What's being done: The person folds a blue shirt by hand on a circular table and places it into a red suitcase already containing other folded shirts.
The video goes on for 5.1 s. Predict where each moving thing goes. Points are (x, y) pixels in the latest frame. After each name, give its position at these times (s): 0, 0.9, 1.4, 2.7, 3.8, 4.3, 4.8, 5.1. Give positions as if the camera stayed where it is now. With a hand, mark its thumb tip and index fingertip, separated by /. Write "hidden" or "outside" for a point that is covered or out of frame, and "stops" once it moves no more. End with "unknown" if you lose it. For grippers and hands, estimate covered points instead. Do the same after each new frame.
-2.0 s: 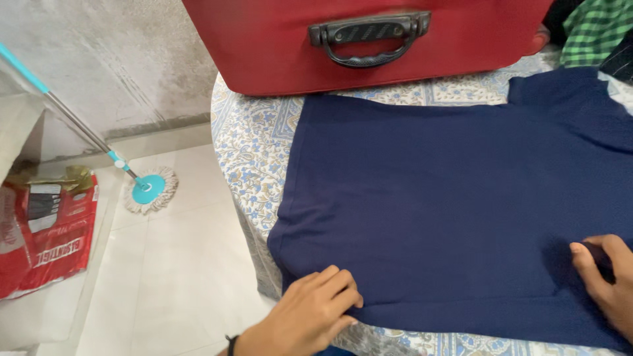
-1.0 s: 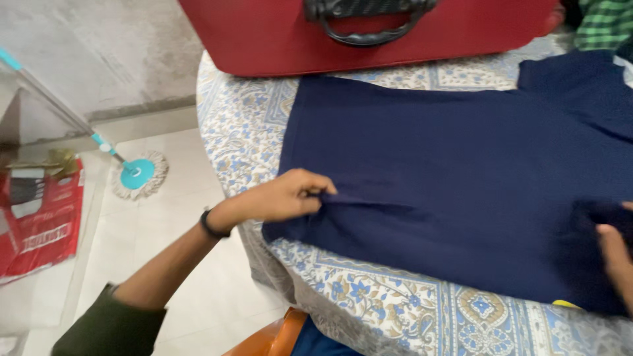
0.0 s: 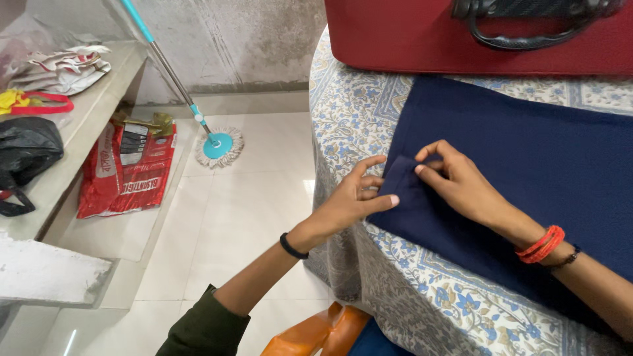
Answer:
navy blue t-shirt: (554, 198) (615, 226) (557, 220) (577, 226) (582, 227) (568, 227) (551, 216) (555, 220)
left hand: (392, 201)/(382, 160) (475, 259)/(482, 211) (477, 258)/(492, 209) outside outside outside outside outside
right hand: (419, 169)/(420, 160) (549, 258)/(552, 248) (590, 254)/(602, 254) outside outside outside outside outside

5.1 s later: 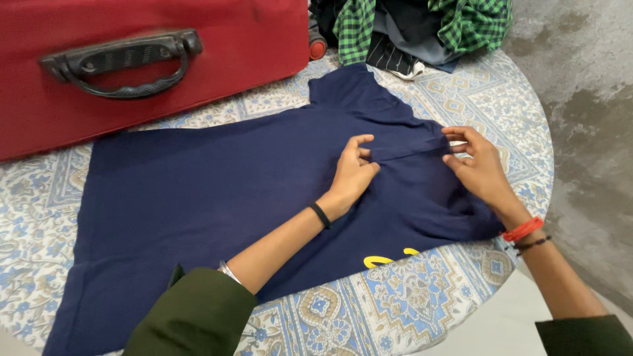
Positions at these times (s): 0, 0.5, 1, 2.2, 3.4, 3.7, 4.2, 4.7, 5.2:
navy blue t-shirt: (282, 198) (284, 192) (290, 190) (291, 202) (293, 199) (316, 188) (310, 186) (292, 185) (292, 199)
left hand: (378, 165)/(372, 135) (379, 165)/(372, 134) (375, 162)/(369, 131) (393, 189)/(396, 164) (352, 112)/(346, 90) (328, 83)/(315, 74) (321, 92)/(325, 66) (328, 87)/(334, 64) (353, 107)/(359, 87)
right hand: (446, 159)/(445, 133) (456, 184)/(461, 180) (468, 170)/(473, 165) (437, 142)/(448, 137) (413, 110)/(422, 102) (374, 74)/(388, 74) (369, 81)/(371, 71) (366, 71)/(362, 63) (407, 103)/(406, 90)

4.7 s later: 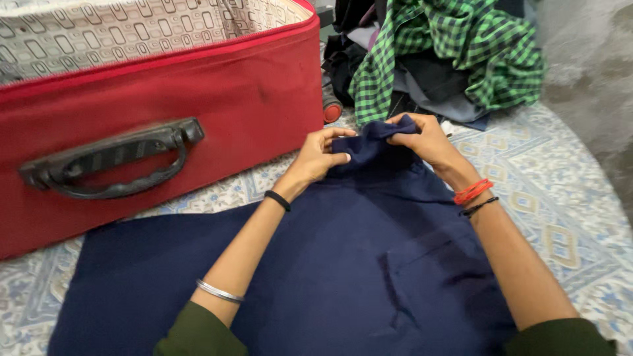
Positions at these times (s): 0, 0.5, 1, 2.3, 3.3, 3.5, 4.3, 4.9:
navy blue t-shirt: (307, 272) (305, 301) (277, 349) (304, 342) outside outside (284, 337) (283, 339)
left hand: (347, 160)/(353, 135) (377, 197)/(384, 174) (403, 318)/(415, 306) (133, 283)/(137, 267) outside/(73, 338) outside/(66, 344) outside/(421, 351) (430, 309)/(426, 302)
right hand: (390, 142)/(386, 133) (443, 189)/(440, 172) (505, 301)/(498, 291) (229, 305)/(232, 291) outside/(213, 345) outside/(244, 346) (501, 301)/(512, 295) (513, 279)/(514, 277)

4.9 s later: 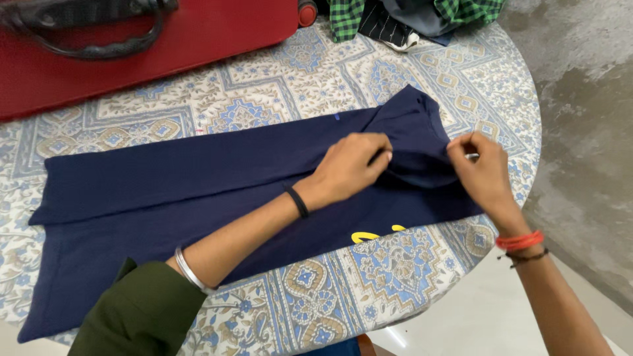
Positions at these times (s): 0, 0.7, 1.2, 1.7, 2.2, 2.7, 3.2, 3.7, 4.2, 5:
navy blue t-shirt: (267, 198) (275, 195) (275, 197) (275, 198) (276, 199) (278, 196) (267, 203) (242, 205) (209, 214) (185, 215)
left hand: (388, 154)/(385, 153) (389, 187)/(405, 183) (357, 128)/(365, 119) (353, 138)/(353, 111) (392, 183)/(389, 139) (391, 184)/(388, 141) (317, 118)/(337, 117) (312, 148)/(312, 133) (275, 165)/(272, 123) (90, 239)/(83, 202)
right hand: (450, 145)/(452, 146) (464, 187)/(451, 163) (420, 93)/(430, 101) (433, 85)/(444, 84) (413, 166)/(433, 130) (417, 142)/(446, 140) (369, 125)/(386, 111) (341, 161)/(337, 128) (270, 163)/(266, 121) (118, 153)/(110, 137)

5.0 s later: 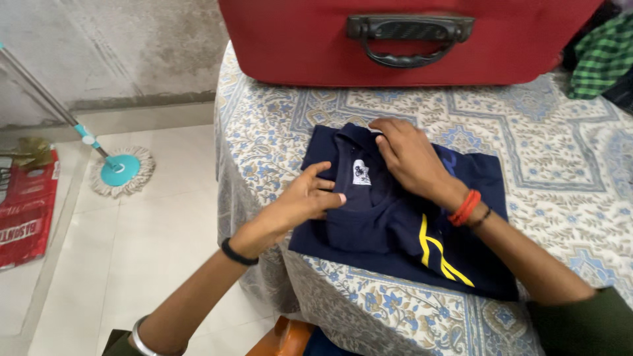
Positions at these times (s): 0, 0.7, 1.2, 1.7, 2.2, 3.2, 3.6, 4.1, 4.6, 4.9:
navy blue t-shirt: (405, 210) (398, 209) (393, 209) (389, 209) (396, 214) (383, 207) (386, 202) (353, 199) (344, 204) (341, 195)
left hand: (342, 198)/(327, 165) (323, 229)/(324, 188) (304, 232)/(301, 201) (412, 200)/(400, 166) (404, 203)/(394, 165) (496, 294)/(490, 268) (462, 245)/(475, 212) (318, 234)/(309, 200) (295, 246)/(287, 217) (338, 215)/(318, 184)
right hand: (380, 141)/(375, 126) (349, 128)/(335, 121) (334, 133)/(320, 121) (427, 189)/(431, 158) (466, 203)/(476, 172) (478, 181)/(486, 159) (477, 141)/(462, 140) (342, 124)/(332, 127) (310, 146)/(297, 119) (348, 156)/(338, 130)

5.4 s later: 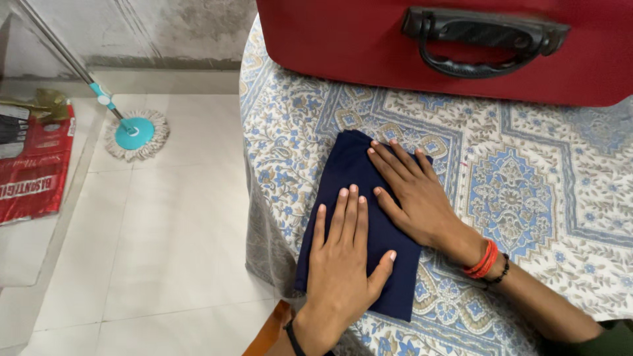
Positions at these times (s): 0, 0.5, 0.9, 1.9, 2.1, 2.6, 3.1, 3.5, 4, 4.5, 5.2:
navy blue t-shirt: (366, 222) (363, 226) (368, 230) outside outside (554, 236) (551, 235) (548, 232) (560, 236) (571, 236) (571, 236)
left hand: (392, 254)/(356, 198) (395, 256)/(363, 200) (392, 267)/(372, 208) (494, 200)/(505, 231) (539, 210)/(523, 189) (509, 175)/(491, 163) (520, 154)/(504, 157) (509, 145)/(502, 143) (497, 148)/(505, 138) (574, 232)/(579, 198) (525, 200)/(521, 159)
right hand: (378, 192)/(372, 152) (389, 181)/(410, 143) (406, 187)/(412, 179) outside outside outside outside outside outside (587, 241)/(607, 204) (625, 248)/outside

